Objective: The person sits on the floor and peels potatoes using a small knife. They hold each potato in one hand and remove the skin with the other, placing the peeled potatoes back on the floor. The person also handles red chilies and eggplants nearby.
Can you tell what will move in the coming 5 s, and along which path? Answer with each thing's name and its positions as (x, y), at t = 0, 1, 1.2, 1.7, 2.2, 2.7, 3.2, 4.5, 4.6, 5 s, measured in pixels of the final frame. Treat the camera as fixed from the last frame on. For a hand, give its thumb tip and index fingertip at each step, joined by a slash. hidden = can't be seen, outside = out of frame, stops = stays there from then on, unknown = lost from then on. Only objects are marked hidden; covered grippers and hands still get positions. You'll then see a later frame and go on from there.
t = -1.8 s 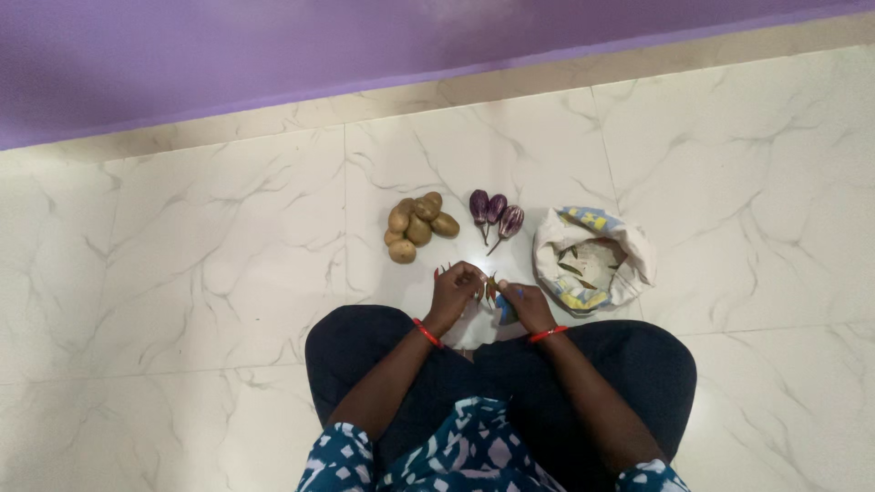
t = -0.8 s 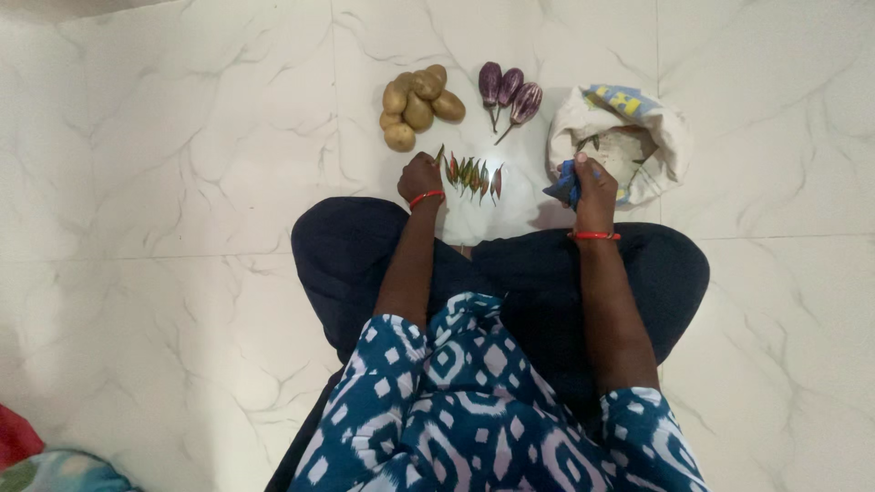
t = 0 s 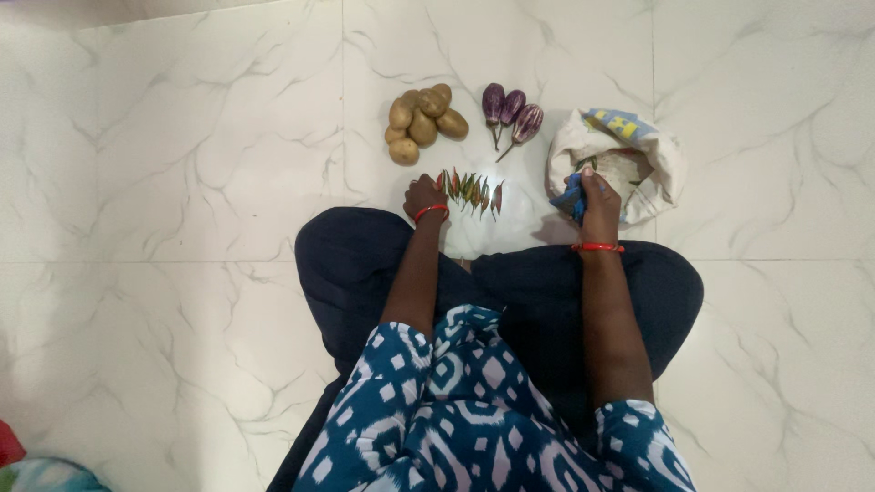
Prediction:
blue cloth: (570, 197) hidden hidden hidden hidden (502, 234) (507, 228) (508, 194) (511, 193) (523, 198)
green chili: hidden hidden hidden hidden (595, 160) (491, 152) (476, 159) (485, 187) (484, 187) (498, 190)
left hand: (438, 184)/(431, 184) (469, 182)/(466, 180) (471, 180)/(471, 178) (489, 201)/(489, 191) (482, 204)/(485, 197) (492, 193)/(492, 197) (465, 179)/(468, 184) (476, 190)/(474, 205) (478, 190)/(476, 205) (486, 190)/(487, 187)
right hand: (589, 168)/(572, 177) (579, 180)/(577, 177) (581, 188)/(574, 161) (577, 185)/(574, 182) (563, 196)/(576, 170) (493, 192)/(492, 172) (507, 190)/(503, 183) (493, 200)/(491, 186) (496, 199)/(500, 193) (510, 187)/(511, 187)

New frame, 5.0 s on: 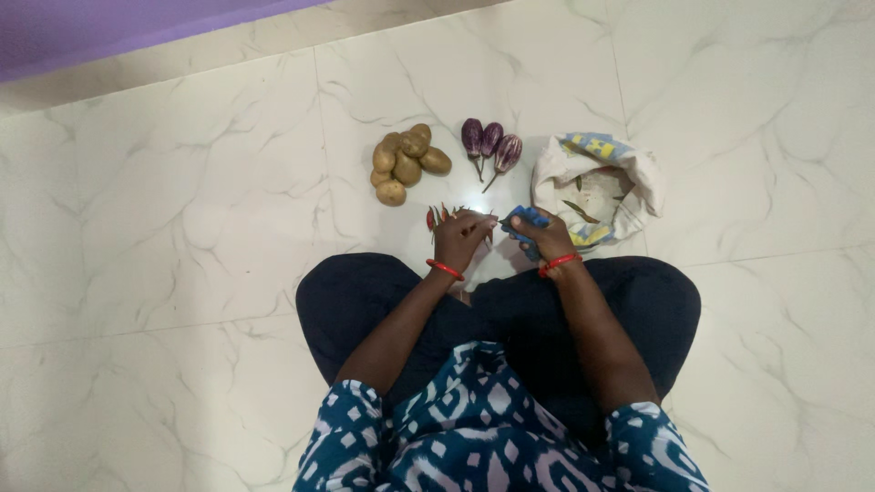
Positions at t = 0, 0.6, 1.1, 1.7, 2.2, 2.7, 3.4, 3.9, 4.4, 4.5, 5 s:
blue cloth: (526, 228) (510, 237) (512, 238) (522, 236) (507, 244) (531, 207) (511, 217) (525, 211) (510, 216) (506, 226) (524, 210)
green chili: (502, 223) (497, 225) (497, 225) (496, 215) (484, 227) hidden hidden hidden hidden hidden hidden
left hand: (491, 224)/(491, 222) (489, 220)/(484, 216) (491, 221)/(485, 220) (473, 211)/(470, 209) (472, 206)/(471, 207) (486, 218)/(485, 204) (498, 218)/(491, 197) (501, 218)/(497, 207) stops
right hand: (514, 219)/(514, 219) (513, 223)/(497, 215) (501, 227)/(499, 219) (511, 222)/(510, 217) (495, 233)/(493, 228) (535, 198)/(530, 185) (501, 217)/(497, 218) (517, 203)/(517, 204) (526, 200)/(509, 205) (504, 211)/(492, 217) (524, 196)/(519, 202)

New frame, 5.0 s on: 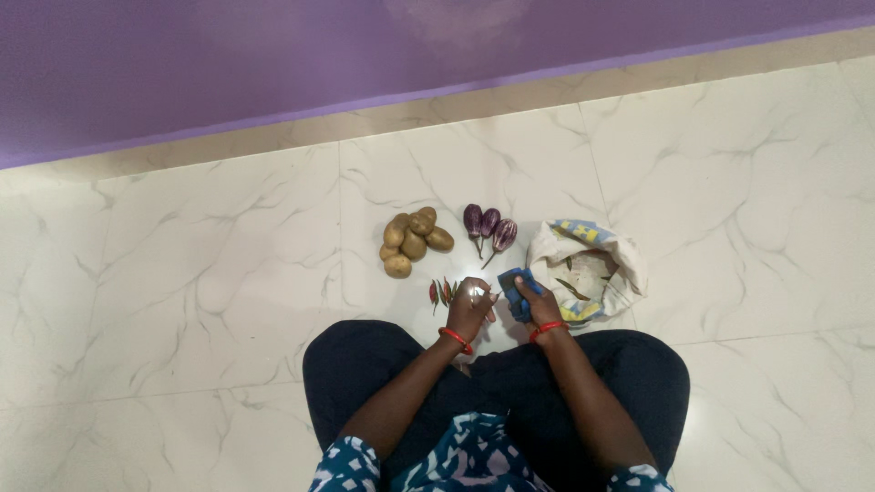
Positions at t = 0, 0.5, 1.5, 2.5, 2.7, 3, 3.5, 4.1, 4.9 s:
blue cloth: (518, 292) (501, 299) (502, 314) (500, 302) (500, 303) (500, 312) (497, 312) (541, 290) (504, 320)
green chili: hidden hidden hidden hidden hidden hidden (478, 284) (490, 296) (504, 287)
left hand: (495, 296)/(487, 289) (489, 299)/(485, 289) (485, 285)/(489, 285) (487, 290)/(481, 288) (485, 284)/(483, 285) (486, 285)/(489, 285) (468, 276)/(471, 276) (477, 300)/(478, 296) (489, 311)/(489, 301)
right hand: (517, 279)/(513, 284) (499, 288)/(489, 293) (493, 292)/(491, 311) (492, 296)/(487, 294) (490, 294)/(491, 307) (490, 292)/(489, 307) (489, 295)/(484, 306) (542, 279)/(540, 276) (502, 301)/(502, 304)

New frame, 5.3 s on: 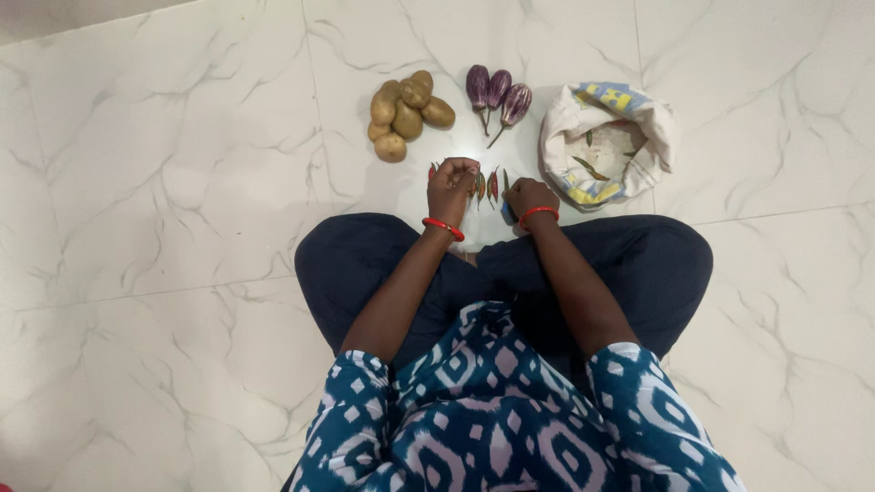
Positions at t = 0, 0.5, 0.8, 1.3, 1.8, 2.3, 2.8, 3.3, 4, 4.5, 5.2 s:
blue cloth: (507, 212) (504, 210) (503, 212) (596, 177) (591, 167) (586, 150) (545, 212) (519, 223) (518, 186) (498, 174) (510, 182)
bright red chili: hidden hidden hidden hidden hidden (593, 120) (547, 166) (522, 183) (508, 174) (506, 154) (519, 162)
left hand: (474, 169)/(476, 167) (470, 170)/(471, 167) (469, 170)/(468, 167) (477, 166)/(479, 163) (485, 172)/(488, 168) (486, 172)/(487, 168) (495, 180)/(509, 187) (500, 205)/(502, 195) (488, 185)/(491, 179) (480, 180)/(481, 168) (497, 194)/(488, 154)
right hand: (505, 195)/(512, 197) (505, 189)/(510, 191) (507, 191)/(508, 189) (608, 154)/(612, 135) (608, 133)/(612, 123) (592, 122)/(601, 118) (532, 177)/(532, 176) (508, 194)/(512, 196) (549, 159)/(520, 154) (508, 197)/(503, 159) (507, 177)/(502, 170)

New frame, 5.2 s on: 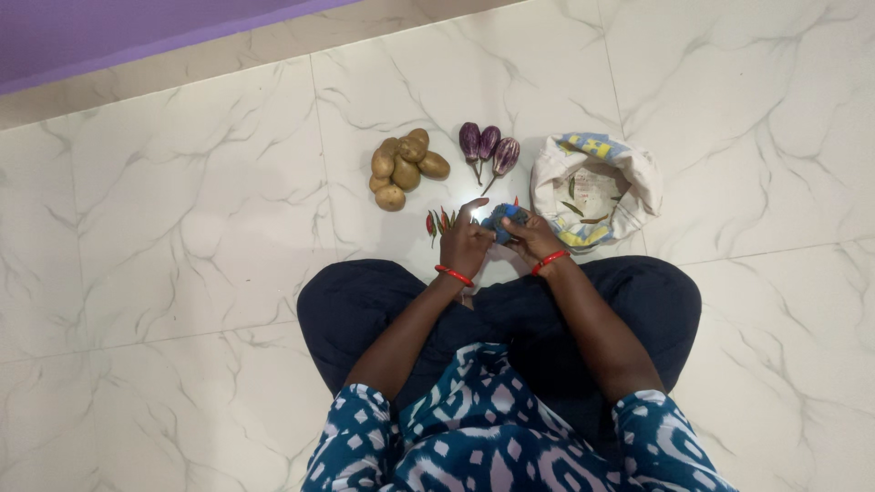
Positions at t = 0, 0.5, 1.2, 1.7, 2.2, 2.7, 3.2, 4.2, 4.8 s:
blue cloth: (507, 223) (521, 210) (503, 210) (506, 218) (523, 208) (545, 186) (525, 210) (509, 219) (498, 250)
bright red chili: (514, 205) (506, 222) (491, 204) (514, 202) (508, 222) (504, 203) (497, 199) (524, 205) (492, 219)
left hand: (495, 235)/(484, 199) (500, 233)/(487, 201) (475, 217)/(467, 201) (492, 230)/(483, 204) (504, 231)/(494, 207) (489, 221)/(484, 212) (483, 217)/(479, 211) (503, 237)/(490, 204) (496, 226)/(496, 219)
right hand: (504, 219)/(499, 212) (521, 205)/(516, 204) (520, 205)/(502, 202) (505, 216)/(501, 211) (525, 203)/(521, 199) (571, 182)/(548, 175) (546, 192)/(530, 184) (508, 212)/(502, 205) (488, 240)/(489, 242)

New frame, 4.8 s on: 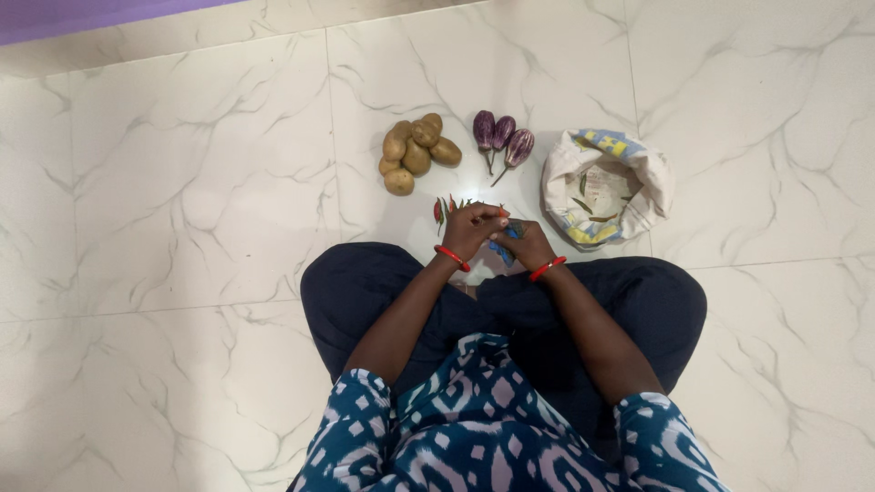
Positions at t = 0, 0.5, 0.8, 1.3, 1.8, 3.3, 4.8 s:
blue cloth: (503, 246) (512, 236) (530, 210) (514, 222) (518, 224) (511, 229) (524, 221)
bright red chili: (500, 215) (473, 200) (476, 203) (494, 213) (490, 201) (492, 200) (495, 211)
left hand: (504, 221)/(505, 215) (464, 193)/(465, 191) (467, 191)/(460, 194) (488, 203)/(478, 204) (494, 211)/(499, 198) (491, 205)/(497, 197) (477, 196)/(482, 196)
right hand: (495, 235)/(495, 237) (498, 228)/(499, 235) (529, 200)/(527, 196) (500, 222)/(504, 216) (505, 215)/(507, 222) (498, 222)/(494, 221) (509, 217)/(513, 217)

